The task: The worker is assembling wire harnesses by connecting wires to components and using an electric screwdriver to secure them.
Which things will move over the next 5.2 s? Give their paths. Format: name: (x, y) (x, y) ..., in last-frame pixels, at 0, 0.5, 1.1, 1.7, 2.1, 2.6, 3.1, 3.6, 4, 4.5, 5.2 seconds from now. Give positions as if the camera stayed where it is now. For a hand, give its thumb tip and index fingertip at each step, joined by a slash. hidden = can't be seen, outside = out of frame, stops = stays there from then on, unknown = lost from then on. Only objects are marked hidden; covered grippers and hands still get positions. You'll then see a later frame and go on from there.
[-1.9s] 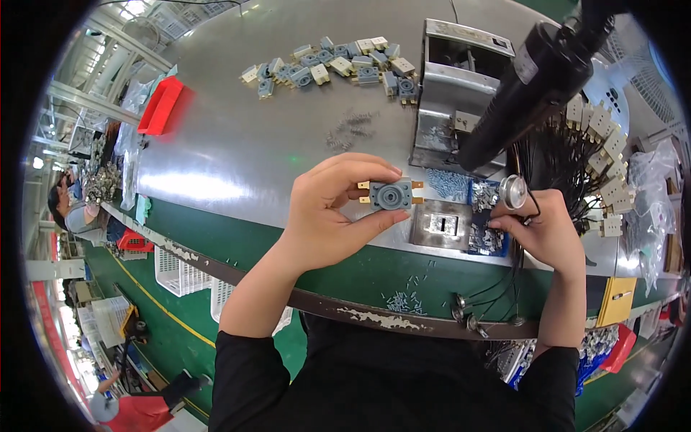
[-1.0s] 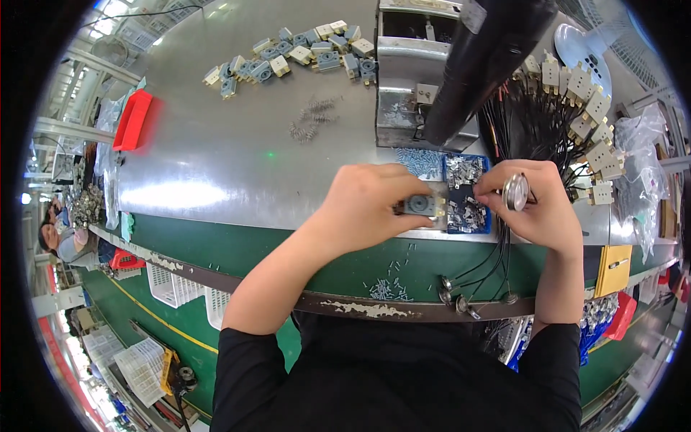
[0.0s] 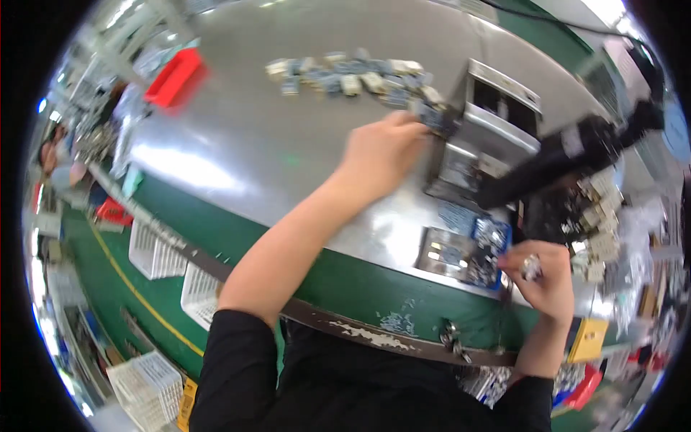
grey and cream thermostat housing: (451, 255) (451, 255) (464, 257) (449, 251) (432, 227) (443, 240) (456, 256) stops
black wire with round metal capsule: (530, 267) (551, 254) (546, 261) (482, 213) (502, 221) (477, 236) (456, 247) (453, 252) stops
left hand: (425, 149)/(426, 137) (452, 153)/(452, 142) (449, 252)/(458, 241) (432, 261)/(436, 242) (416, 218)/(422, 204) (398, 213)/(405, 196) (441, 265)/(455, 225) (446, 263)/(458, 244) (447, 265)/(461, 245) (450, 267)/(463, 246) (452, 265)/(463, 246)
right hand: (510, 274)/(505, 269) (525, 274)/(529, 269) (555, 276)/(532, 272) (504, 248)/(489, 232) (505, 246)/(501, 234) (457, 240)/(456, 216) (479, 258)/(474, 250) (476, 263)/(474, 256) (477, 267)/(476, 260) (483, 265)/(477, 254) (485, 248)/(485, 239)

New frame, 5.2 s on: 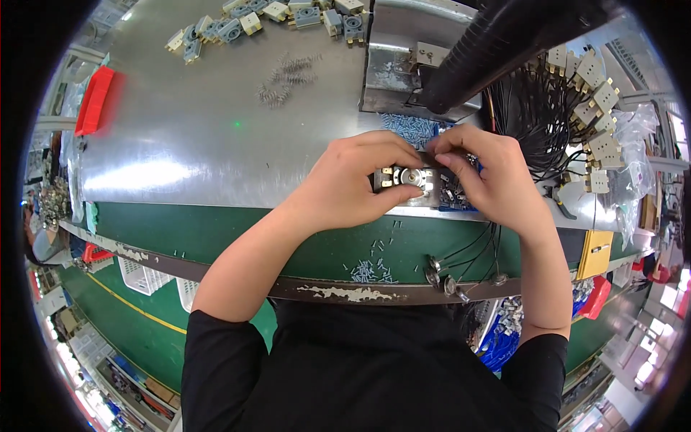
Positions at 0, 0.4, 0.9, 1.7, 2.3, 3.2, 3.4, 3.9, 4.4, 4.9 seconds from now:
black electric screwdriver: (502, 45) (502, 45) (502, 45) (551, 15) (547, 2) (556, 137) (559, 134) (545, 144) (541, 172) (581, 61)
right hand: (445, 162)/(441, 151) (446, 177)/(436, 157) (433, 176)/(434, 140) unknown

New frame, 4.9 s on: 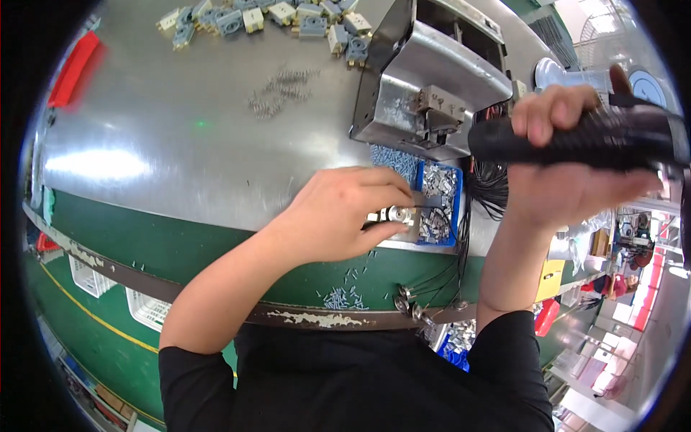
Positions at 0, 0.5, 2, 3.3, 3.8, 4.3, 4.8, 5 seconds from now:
grey and cream thermostat housing: (392, 216) (389, 216) (392, 213) (386, 213) (397, 228) (369, 224) (353, 191) (348, 178)
black wire with round metal capsule: (397, 214) (394, 214) (398, 211) (393, 211) (403, 227) (372, 225) (358, 189) (353, 179)
black electric screwdriver: (578, 138) (564, 85) (527, 164) (512, 199) (496, 48) (498, 82) stops
left hand: (396, 228)/(404, 205) (395, 230)/(404, 206) (400, 224)/(400, 201) (396, 229)/(396, 203) (388, 234)/(399, 220) (357, 223)/(373, 209) (342, 184)/(339, 154) (327, 167)/(323, 134)
right hand: (655, 217)/(579, 83) (646, 126)/(552, 23) (639, 254)/(515, 33) (618, 340)/(495, 36) (483, 130)/(494, 46) (391, 253)/(393, 226) (388, 221)/(401, 207) (380, 225)/(399, 205)

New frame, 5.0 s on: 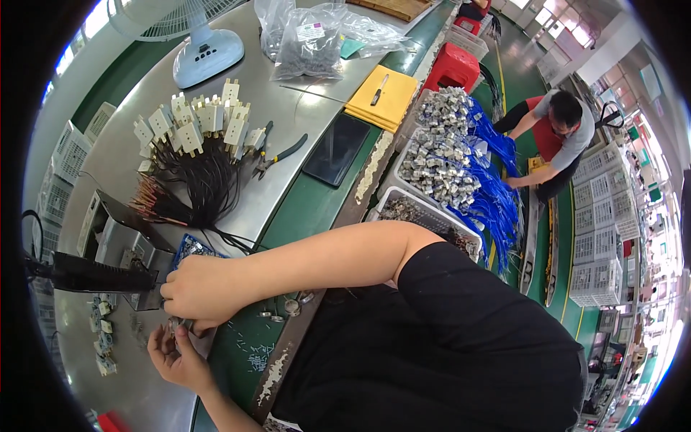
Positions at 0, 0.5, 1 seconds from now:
grey and cream thermostat housing: (175, 326) (198, 130) (176, 122)
left hand: (176, 329)/(159, 324) (201, 336)/(187, 327) (221, 331)/(209, 330)
right hand: (198, 322)/(188, 305) (182, 141)/(185, 143) (157, 125)/(157, 96)

